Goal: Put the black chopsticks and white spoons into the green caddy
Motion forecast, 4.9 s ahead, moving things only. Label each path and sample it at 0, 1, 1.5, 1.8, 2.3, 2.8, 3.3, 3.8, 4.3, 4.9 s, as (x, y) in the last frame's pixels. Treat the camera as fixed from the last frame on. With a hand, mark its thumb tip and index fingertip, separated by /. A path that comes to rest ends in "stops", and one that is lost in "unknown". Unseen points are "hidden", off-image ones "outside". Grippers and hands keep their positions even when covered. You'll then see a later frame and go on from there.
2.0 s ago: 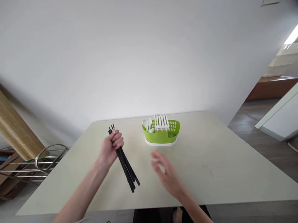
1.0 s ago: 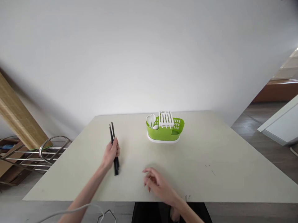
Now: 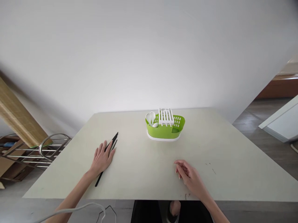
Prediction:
pair of black chopsticks: (107, 158) (106, 157) (101, 169) stops
pair of black chopsticks: (107, 158) (106, 157) (101, 169) stops
pair of black chopsticks: (107, 159) (106, 158) (101, 170) stops
white spoon: hidden hidden (163, 119) (188, 111) (113, 164) (102, 168) (112, 158) stops
white spoon: hidden hidden hidden hidden (154, 119) (154, 119) (154, 119) (154, 117) (151, 110) (119, 153)
white spoon: hidden hidden hidden hidden (149, 120) (149, 120) (149, 120) (151, 119) (149, 117) (122, 151)
left hand: (113, 150)/(111, 142) (117, 145)/(115, 136) (155, 126)/(153, 121) (149, 114)/(145, 119) (127, 133)/(121, 138) (122, 143)/(117, 148) (131, 132)/(125, 133) (157, 114)/(154, 113) (149, 104)/(146, 104) (124, 134)/(120, 137)

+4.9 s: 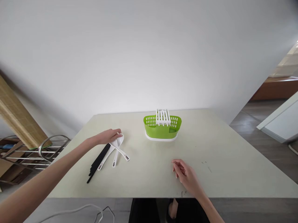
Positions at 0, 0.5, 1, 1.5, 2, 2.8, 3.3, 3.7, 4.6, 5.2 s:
green utensil caddy: (162, 129) (162, 129) (162, 129) (162, 129) (162, 129) (164, 130) (144, 124) (133, 121) (122, 119) (122, 119)
white spoon: (121, 151) (118, 156) (121, 155) (127, 155) (123, 160) (125, 146) stops
left hand: (122, 134)/(119, 137) (125, 140)/(122, 144) (129, 140)/(128, 139) (138, 144)/(135, 143) (134, 149)/(138, 141) (175, 119)/(170, 109) (149, 113)/(150, 106) (135, 110)/(135, 104) (143, 162)/(147, 150) (142, 166)/(144, 153)

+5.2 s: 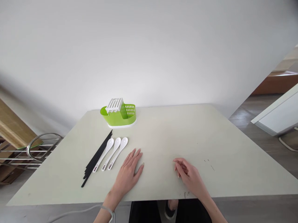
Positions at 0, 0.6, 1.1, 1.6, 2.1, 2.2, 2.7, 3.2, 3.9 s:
green utensil caddy: (118, 116) (118, 116) (118, 116) (118, 116) (120, 116) (121, 116) (144, 116) (162, 117) (162, 117)
left hand: (142, 166)/(144, 152) (140, 171)/(143, 156) (139, 169)/(143, 155) (128, 151)/(130, 142) (113, 122)/(111, 116) (114, 123)/(113, 116) (135, 123)/(136, 113) (148, 129)/(146, 116) (95, 155)/(93, 155)
right hand: (177, 163)/(173, 162) (175, 163)/(172, 164) stops

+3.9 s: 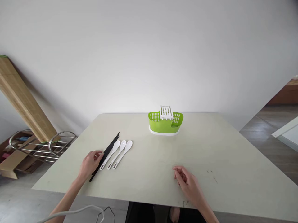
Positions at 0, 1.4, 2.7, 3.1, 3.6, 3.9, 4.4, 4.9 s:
pair of black chopsticks: (103, 156) (100, 145) (148, 147) (149, 149) (162, 167) (164, 170) (159, 180) (124, 151)
left hand: (104, 153)/(102, 153) (99, 146)/(100, 147) (150, 157)/(149, 155) (154, 159)/(151, 157) (165, 178)/(164, 177) (165, 184)/(163, 184) (163, 170)/(156, 179) (120, 143)/(124, 148)
right hand: (175, 170)/(172, 172) (175, 170)/(172, 171) (176, 169)/(172, 170) (175, 169)/(172, 170) (162, 166)/(162, 168) (162, 168)/(162, 176) (155, 180)/(157, 190) (175, 137)/(175, 125)

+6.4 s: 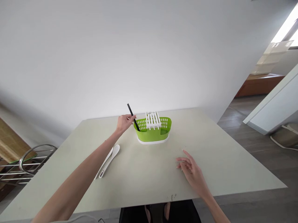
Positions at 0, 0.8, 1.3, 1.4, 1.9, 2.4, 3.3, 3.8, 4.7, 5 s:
pair of black chopsticks: (88, 168) (88, 168) (88, 168) (88, 168) (85, 166) (80, 161) (112, 147) (130, 156) (135, 155) (135, 156)
left hand: (138, 115)/(136, 121) (126, 120)/(124, 122) (93, 160)/(92, 161) (92, 162)/(91, 162) (87, 163)/(87, 164) (80, 163)/(82, 162) (117, 145)/(119, 145) (131, 149)/(134, 149) (135, 152)/(137, 152) (131, 149)/(132, 149)
right hand: (182, 162)/(183, 151) (182, 163)/(180, 156) (182, 164)/(181, 159) (182, 164)/(181, 159) (182, 165)/(181, 160) (181, 165)/(181, 160) (151, 173)/(147, 171) (144, 172)/(140, 176) (151, 170)/(153, 181) (155, 172)/(159, 184)

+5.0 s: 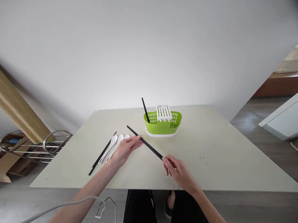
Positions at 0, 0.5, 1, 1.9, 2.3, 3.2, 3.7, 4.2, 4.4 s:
pair of black chopsticks: (145, 142) (123, 101) (146, 111) stops
pair of black chopsticks: (103, 153) (103, 153) (103, 153) (103, 153) (103, 153) (96, 144) (123, 132) (143, 144) (143, 144)
left hand: (141, 136)/(142, 137) (124, 99)/(122, 101) (152, 105)/(148, 106) (145, 99)/(141, 93) (115, 130)/(113, 130) (98, 147)/(97, 148) (126, 135)/(125, 135) (145, 143)/(145, 144) (143, 142)/(144, 143)
right hand: (164, 158)/(167, 170) (184, 158)/(181, 155) (185, 158)/(182, 155) (184, 158)/(181, 155) (184, 159)/(182, 158) (182, 159)/(181, 160) (168, 162)/(165, 162) (153, 160)/(146, 162) (154, 161)/(147, 163)

